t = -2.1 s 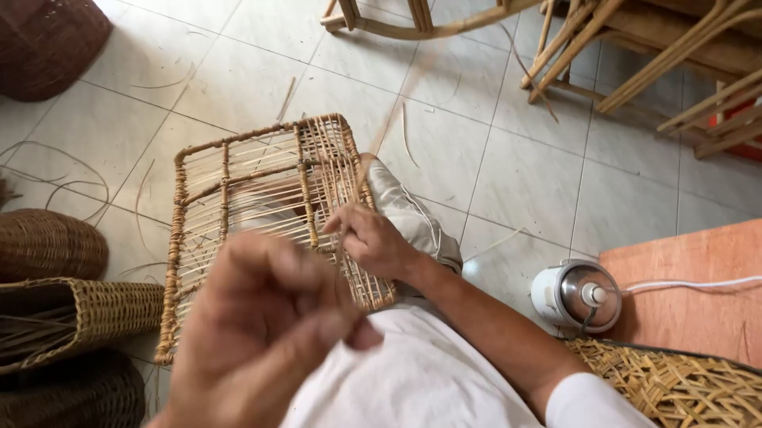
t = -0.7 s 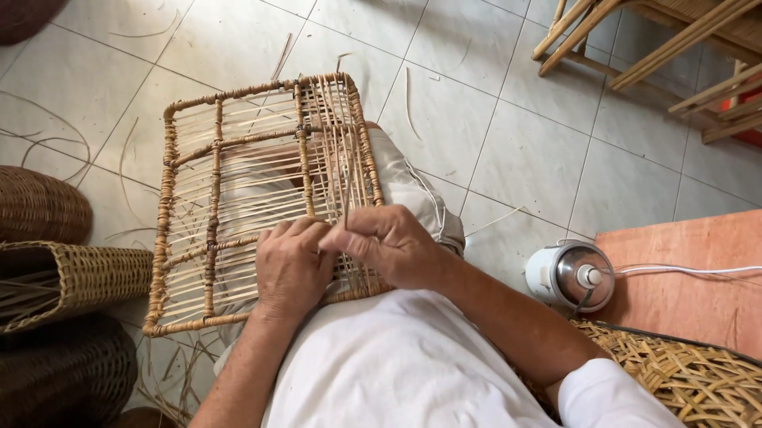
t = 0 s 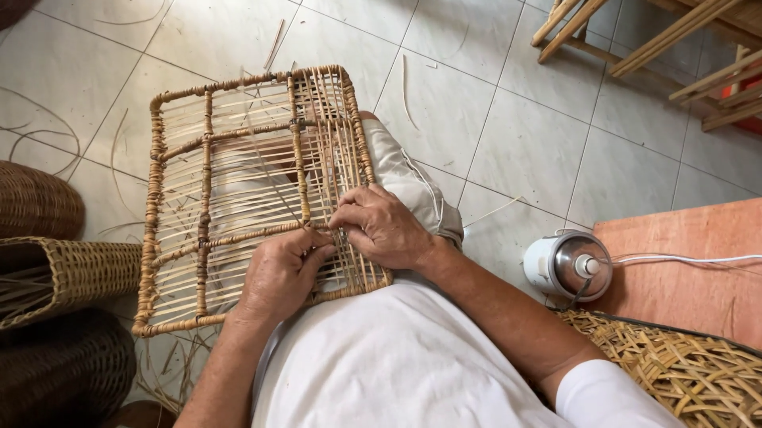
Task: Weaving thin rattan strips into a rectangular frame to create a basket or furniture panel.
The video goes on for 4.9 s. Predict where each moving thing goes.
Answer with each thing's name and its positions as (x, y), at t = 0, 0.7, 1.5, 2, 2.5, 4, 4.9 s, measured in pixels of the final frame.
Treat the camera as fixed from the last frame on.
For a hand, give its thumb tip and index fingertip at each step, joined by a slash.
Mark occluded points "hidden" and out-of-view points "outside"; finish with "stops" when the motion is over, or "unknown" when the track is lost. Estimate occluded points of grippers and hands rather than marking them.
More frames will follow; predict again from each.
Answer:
long thin rattan strip: (281, 196) (252, 193) (256, 167) (256, 168) (253, 172) (264, 191) (254, 188)
left hand: (332, 252)/(330, 248) (325, 246)/(328, 244) (329, 241)/(327, 237) (327, 234)/(327, 232) (328, 230)/(328, 230) (340, 249)/(334, 251) (332, 251)/(331, 247)
right hand: (346, 226)/(335, 228) (354, 258)/(347, 257) (356, 295)/(341, 298) (356, 279)/(348, 280) (369, 281)/(345, 254) (333, 219)/(341, 220) (360, 193)/(352, 164)

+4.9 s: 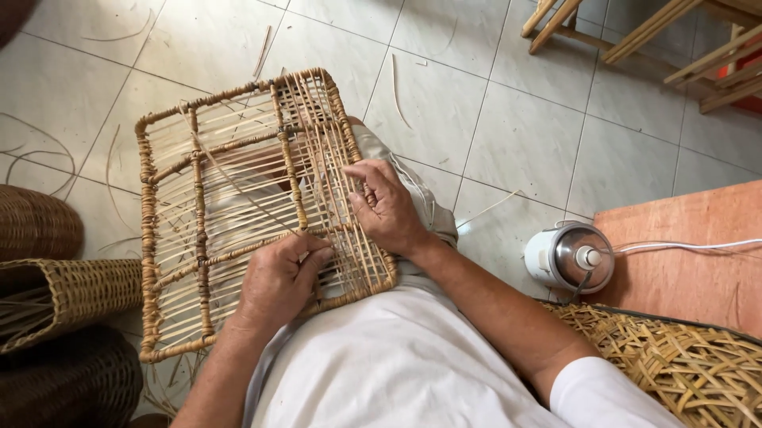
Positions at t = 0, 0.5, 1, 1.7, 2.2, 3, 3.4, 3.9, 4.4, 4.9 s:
rectangular woven rattan frame: (256, 208) (262, 203) (271, 202) (264, 143) (246, 194) (253, 209) (265, 202) (267, 202) (255, 199) (253, 198)
long thin rattan strip: (244, 196) (297, 127) (289, 72) outside outside outside outside outside outside outside
left hand: (325, 256)/(324, 252) (303, 145)/(302, 145) (295, 108)/(292, 109) outside (341, 51)/(338, 44) (354, 37)/(354, 35) (348, 35)/(345, 35) (345, 35)/(341, 32) (340, 37)/(329, 37) (348, 41)/(342, 42)
right hand: (352, 197)/(342, 168) (349, 203)/(353, 156) (349, 202)/(356, 152) (405, 213)/(397, 176) (427, 197)/(397, 160) outside/(367, 12) (420, 1)/(381, 35) outside/(388, 33) (407, 93)/outside (405, 140)/(409, 90)

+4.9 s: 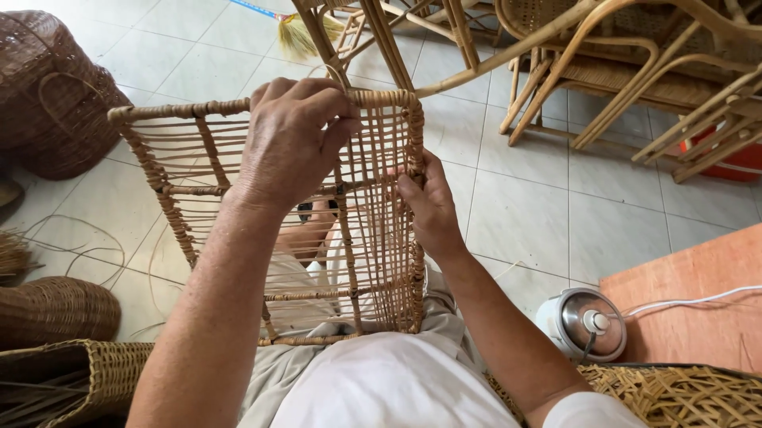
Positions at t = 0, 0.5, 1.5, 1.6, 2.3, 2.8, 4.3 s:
long thin rattan strip: (333, 76) (334, 75) (342, 71) (343, 72) (359, 89) (364, 73) (374, 81)
left hand: (357, 117)/(353, 118) (355, 119)/(346, 124) (364, 119)/(352, 120) (365, 121)/(354, 119) (366, 116)/(353, 117) (375, 114)/(367, 112) (370, 132)/(367, 127)
right hand: (402, 183)/(403, 149) (398, 201)/(403, 173) (416, 206)/(408, 193) (416, 204)/(408, 192) (389, 145)/(404, 76) (382, 172)/(420, 78) (365, 186)/(439, 105)

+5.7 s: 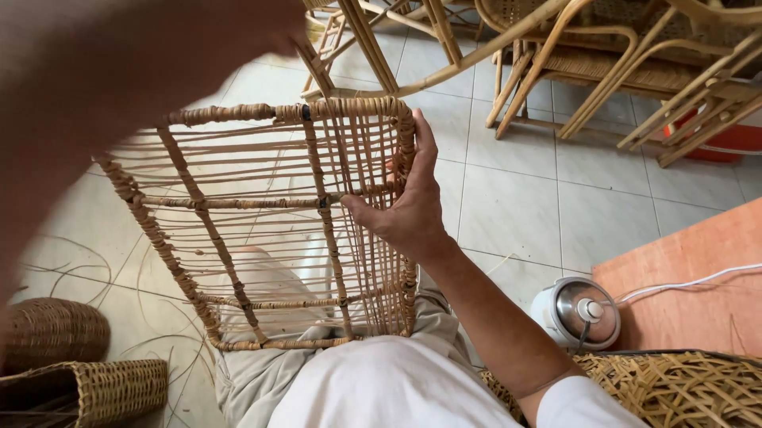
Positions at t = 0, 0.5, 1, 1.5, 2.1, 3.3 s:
long thin rattan strip: (337, 131) (348, 128) (358, 126) (348, 145) (355, 154) (327, 154)
right hand: (350, 201)/(419, 113) (345, 201)/(411, 114) (346, 205)/(409, 115) (345, 203)/(409, 113) (341, 200)/(407, 111) outside

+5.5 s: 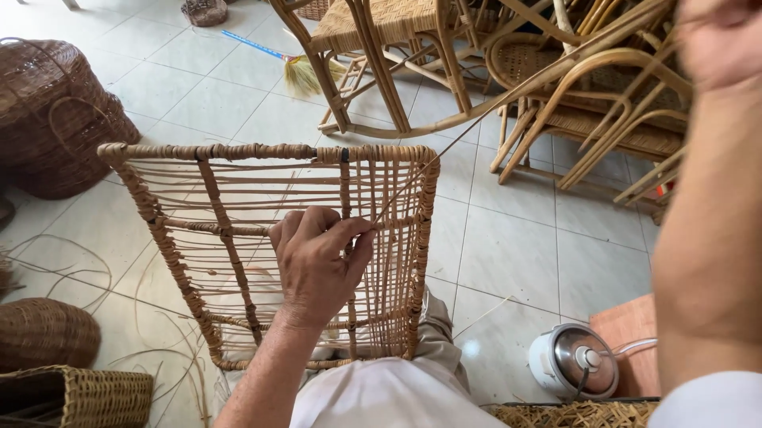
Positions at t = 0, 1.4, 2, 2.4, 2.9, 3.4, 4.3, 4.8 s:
rectangular woven rattan frame: (286, 256) (290, 257) (291, 261) (297, 263) stops
long thin rattan strip: (488, 113) (391, 93) (588, 178) (575, 226) (521, 176) (492, 124) (498, 168) (179, 132)
left hand: (371, 232)/(366, 232) (363, 231)/(361, 228) (364, 228)/(365, 217) (366, 228)/(367, 210) (367, 232)/(353, 220) (366, 229)/(364, 201) (363, 231)/(371, 200) (366, 231)/(371, 203)
right hand: outside (382, 78)/(377, 75) (361, 106)/(377, 99) (348, 85)/(361, 72) (338, 60)/(342, 49) (333, 86)/(329, 76) (318, 100)/(308, 92) (286, 73)/(282, 69)

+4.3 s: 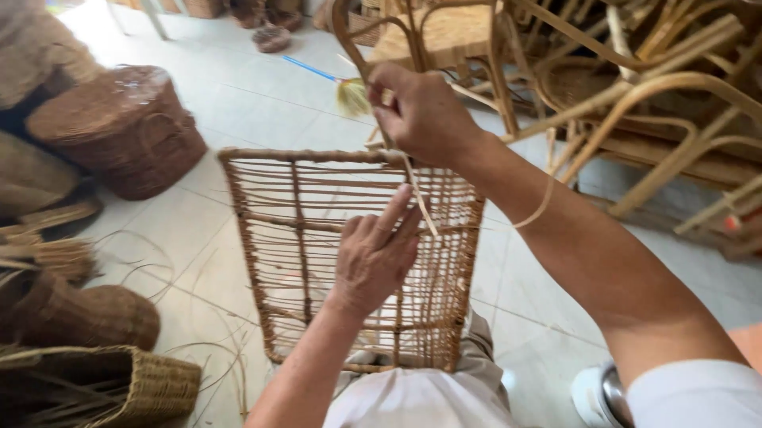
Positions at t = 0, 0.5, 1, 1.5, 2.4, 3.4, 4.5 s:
long thin rattan strip: (548, 178) (271, 133) (587, 153) (699, 202) (599, 114) (494, 83) (470, 84)
left hand: (413, 232)/(423, 203) (415, 232)/(423, 206) (415, 232)/(426, 206) (408, 238)/(433, 209) (411, 234)/(412, 231) (392, 236)/(395, 229) (435, 244)/(431, 230)
right hand: (382, 112)/(375, 104) (360, 88)/(359, 84) (395, 166)/(389, 161) (401, 140)/(388, 138) (517, 147)/(503, 148) (449, 116)/(433, 131) (434, 145)/(421, 168)

